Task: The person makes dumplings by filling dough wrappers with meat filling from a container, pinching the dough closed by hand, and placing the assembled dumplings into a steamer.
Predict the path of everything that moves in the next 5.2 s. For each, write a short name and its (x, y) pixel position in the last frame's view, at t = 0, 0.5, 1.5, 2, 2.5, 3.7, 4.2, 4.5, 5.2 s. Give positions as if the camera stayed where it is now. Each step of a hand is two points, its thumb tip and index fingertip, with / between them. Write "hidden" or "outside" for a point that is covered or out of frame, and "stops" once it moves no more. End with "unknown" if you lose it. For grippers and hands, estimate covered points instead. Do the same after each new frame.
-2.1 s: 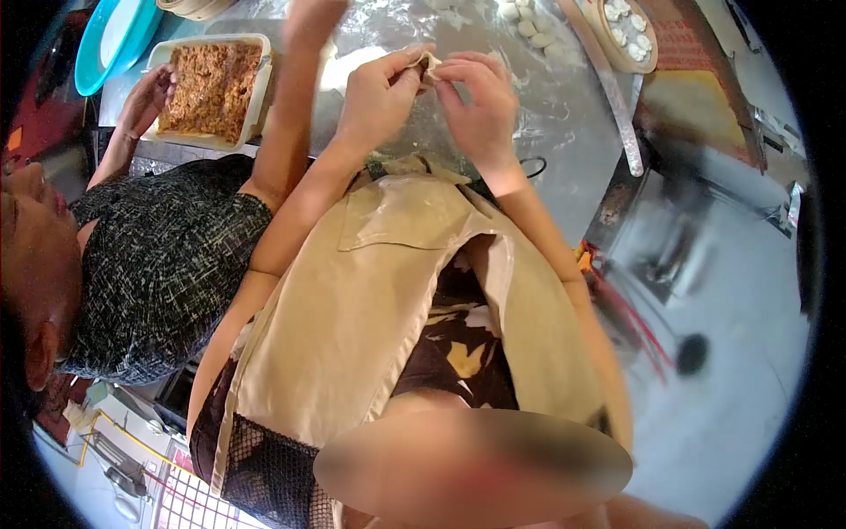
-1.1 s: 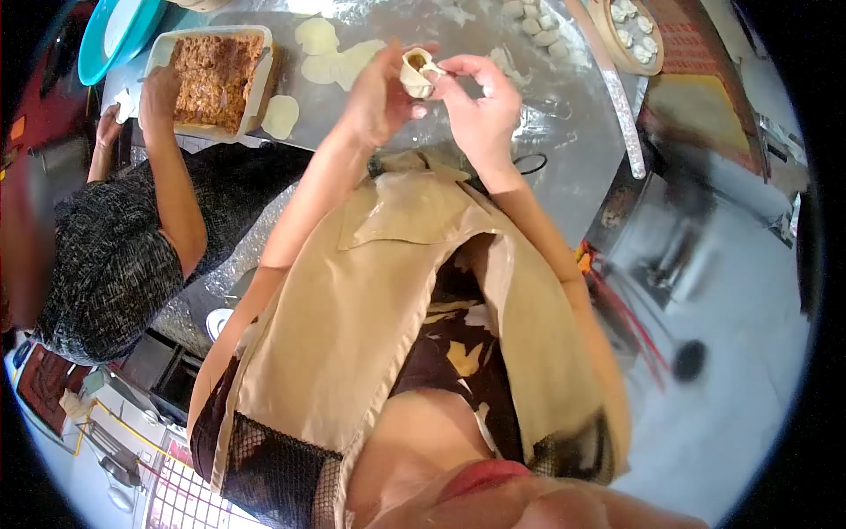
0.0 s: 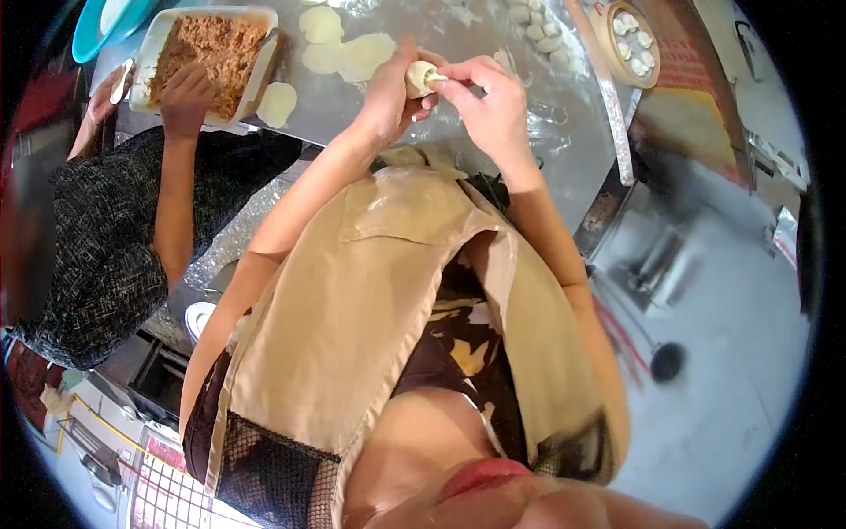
pleated dumpling: (422, 79) (418, 86) (444, 51) (448, 63) (448, 68) (508, 99) (522, 106) stops
round dumpling wrapper: (370, 54) (370, 54) (370, 54) (370, 54) (370, 54) (375, 56) (319, 98) (285, 143) (255, 151)
long metal spoon: (260, 41) (260, 41) (260, 41) (260, 41) (260, 41) (260, 41) (260, 41) (266, 29) (254, 58)
left hand: (406, 39)/(442, 69) (429, 45)/(443, 82) (410, 16)/(459, 42) (427, 26)/(461, 56) (425, 31)/(461, 58) (376, 62)/(358, 51) (315, 106)/(306, 92) (273, 142)/(274, 125) (250, 147)/(249, 132)
right hand: (443, 84)/(448, 77) (447, 85)/(444, 77) (447, 69)/(461, 67) (456, 75)/(467, 75) (461, 81)/(466, 72) (509, 100)/(516, 83) (321, 54)/(343, 20) (273, 21)/(275, 16) (271, 35)/(272, 44)

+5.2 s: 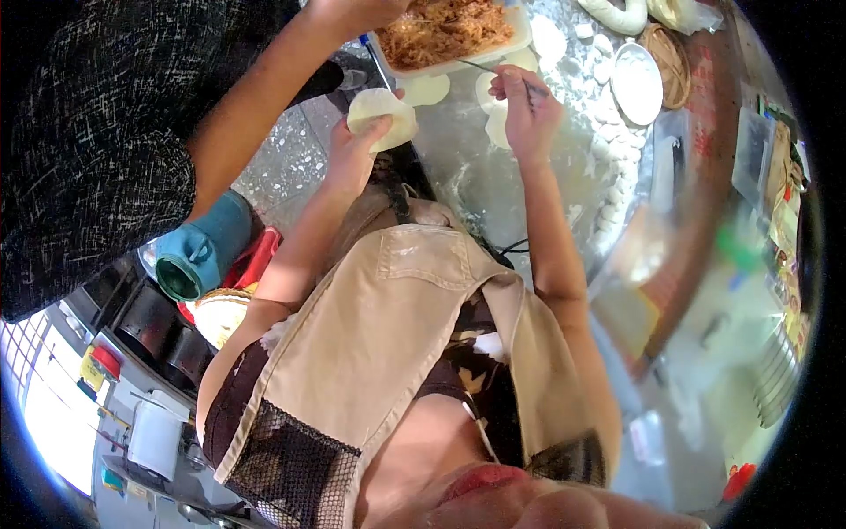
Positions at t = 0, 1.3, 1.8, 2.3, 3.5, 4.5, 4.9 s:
round dumpling wrapper: (382, 119) (454, 86) (376, 115) (356, 91) (497, 136) (570, 232) (561, 223)
long metal spoon: (481, 67) (506, 133) (429, 56) (441, 60) hidden hidden hidden
left hand: (389, 118)/(393, 99) (412, 54)/(454, 48) (343, 93)/(372, 88) (320, 74)/(347, 66) (496, 116)/(507, 103) (574, 213)/(575, 203) (566, 208)/(562, 197)
right hand: (511, 71)/(498, 70) (534, 192)/(540, 185) (439, 69)/(439, 59) (459, 62)/(451, 59) (532, 145)/(527, 131) (578, 234)/(580, 227) (573, 224)/(578, 220)

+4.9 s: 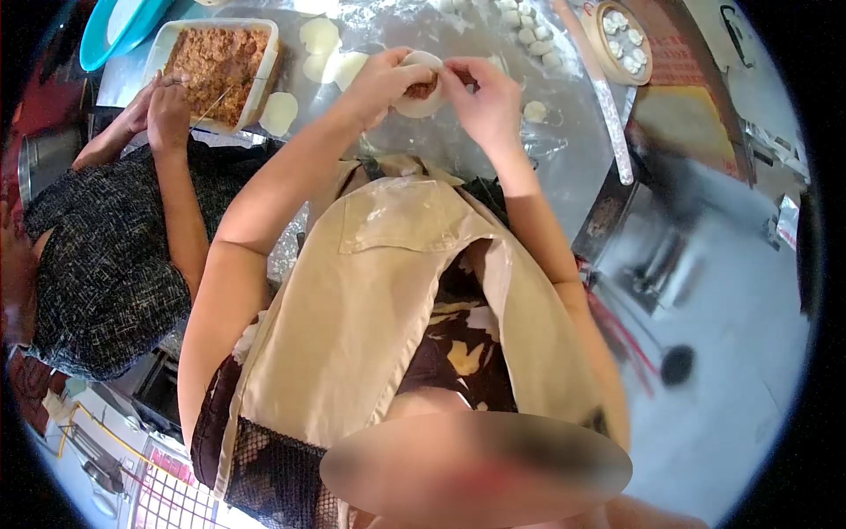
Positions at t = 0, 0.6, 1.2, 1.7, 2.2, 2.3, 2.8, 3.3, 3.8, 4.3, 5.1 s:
round dumpling wrapper: (419, 85) (421, 83) (422, 83) (418, 88) (425, 71) (421, 74) (423, 73) (421, 74) (435, 63) (423, 61) (433, 74)
left hand: (430, 71)/(432, 68) (431, 68)/(436, 62) (430, 65)/(429, 62) (429, 72)/(427, 58) (421, 66)/(426, 50) (421, 68)/(427, 54) (418, 65)/(418, 56) (419, 66)/(422, 62) (412, 64)/(436, 54) (419, 54)/(429, 42) (418, 65)/(441, 57)

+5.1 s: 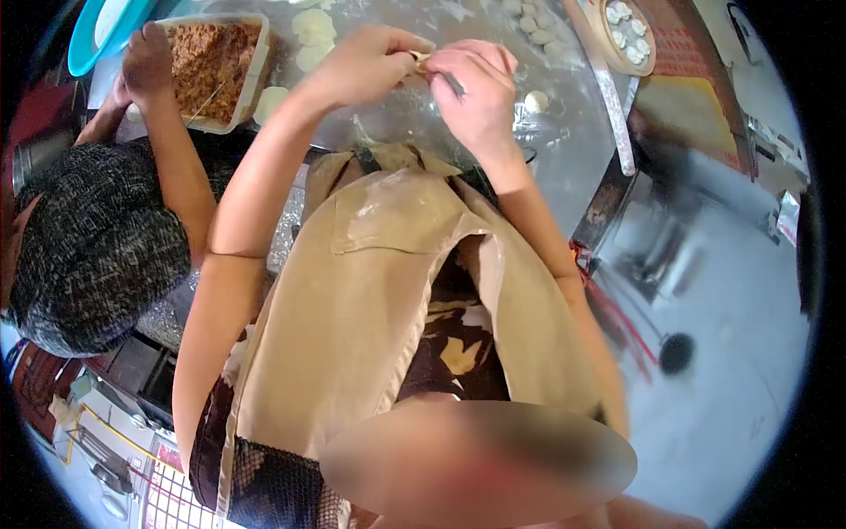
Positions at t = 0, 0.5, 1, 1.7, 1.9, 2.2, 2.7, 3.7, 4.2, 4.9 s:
round dumpling wrapper: (420, 65) (417, 71) (412, 75) (415, 65) (415, 69) (417, 75) (416, 64) (427, 70) (433, 33) (428, 41)
left hand: (404, 56)/(429, 47) (409, 39)/(439, 56) (412, 43)/(433, 61) (405, 39)/(437, 58) (415, 37)/(426, 66) (425, 43)/(429, 77) (406, 33)/(434, 53) (445, 38)/(451, 66) (414, 3)/(447, 19) (411, 9)/(447, 29)
right hand: (436, 69)/(436, 66) (435, 71)/(444, 56) (429, 77)/(434, 69) (436, 68)/(446, 59) (436, 73)/(440, 63) (437, 77)/(441, 67) (438, 68)/(444, 60) (458, 70)/(445, 61) (447, 34)/(455, 35) (451, 53)/(459, 50)

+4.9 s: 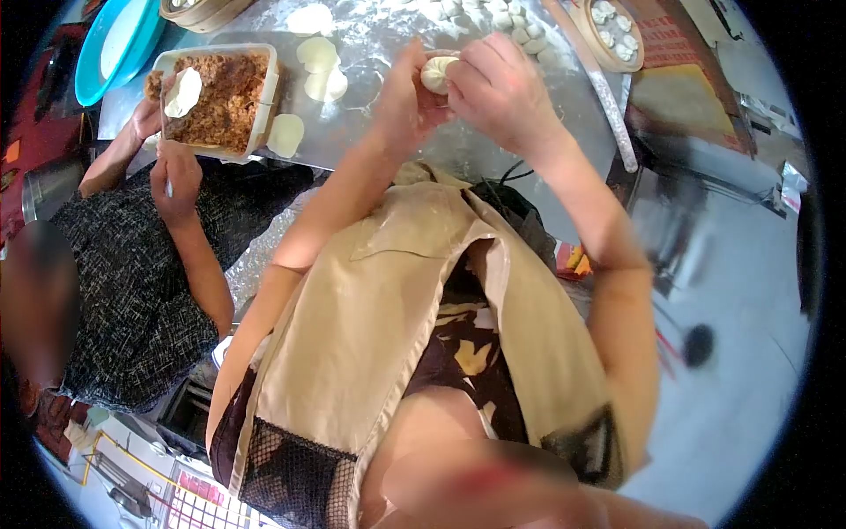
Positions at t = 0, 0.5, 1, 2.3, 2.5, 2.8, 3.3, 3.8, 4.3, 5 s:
round dumpling wrapper: (439, 74) (456, 77) (541, 115) hidden hidden hidden (535, 129) stops
round dumpling wrapper: (325, 85) (325, 85) (325, 85) (225, 194) (226, 197) (235, 210) (226, 164) (238, 148) (257, 203) (227, 204)
long metal spoon: hidden hidden hidden (252, 90) (250, 96) (253, 102) (254, 137) (260, 148) (232, 137) (245, 123)
left hand: (419, 42)/(455, 60) (432, 50)/(469, 64) (329, 112)/(320, 108) (228, 191)/(223, 172) (223, 196)/(223, 174) (234, 206)/(233, 192) (206, 181)/(212, 156) (213, 160)/(224, 130) (239, 204)/(253, 183) (211, 212)/(221, 189)
right hand: (463, 87)/(471, 84) (471, 82)/(478, 77) (547, 96)/(545, 90) (251, 85)/(246, 87) (244, 86)/(246, 90) (240, 93)/(246, 103) (249, 125)/(244, 129) (277, 163)/(251, 163) (230, 144)/(222, 143) (241, 97)/(243, 112)

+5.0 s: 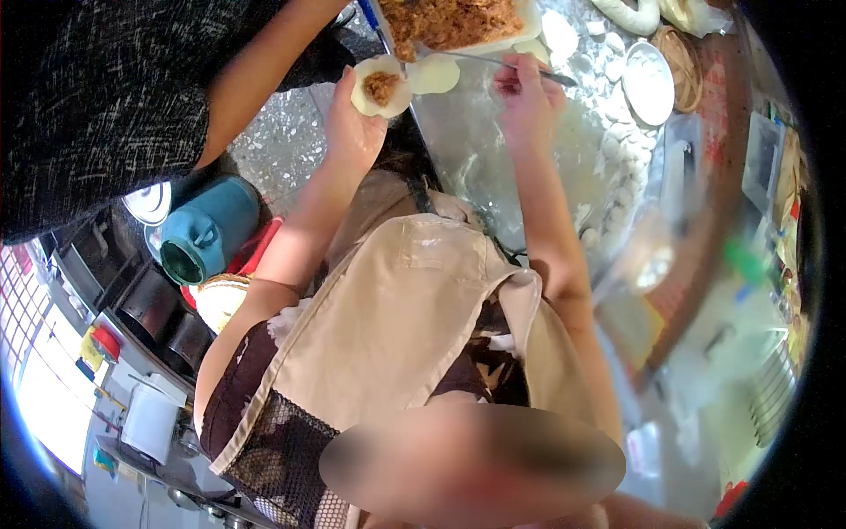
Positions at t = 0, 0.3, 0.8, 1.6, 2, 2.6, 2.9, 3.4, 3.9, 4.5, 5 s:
round dumpling wrapper: (381, 87) (412, 72) (431, 72) (563, 174) (568, 192) (550, 187) (547, 185) (554, 184) (559, 182) (588, 186) (582, 186)
long metal spoon: (478, 60) (461, 106) (515, 63) (490, 46) stops
left hand: (349, 70)/(377, 61) (367, 51)/(410, 44) (397, 46)/(440, 43) (574, 175)/(577, 158) (583, 188)/(587, 177) (566, 181)/(565, 175) (562, 183)/(559, 180) (570, 181)/(563, 172) (574, 186)/(564, 175) (595, 182)/(600, 173) (587, 181)/(590, 172)
right hand: (526, 62)/(504, 63) (493, 152)/(487, 142) (515, 103)/(519, 90) (586, 201)/(587, 197) (594, 209)/(588, 205) (573, 206)/(583, 205) (568, 206)/(575, 201) (569, 207)/(578, 203) (575, 204)/(585, 202) (592, 208)/(598, 208) (589, 210)/(599, 212)

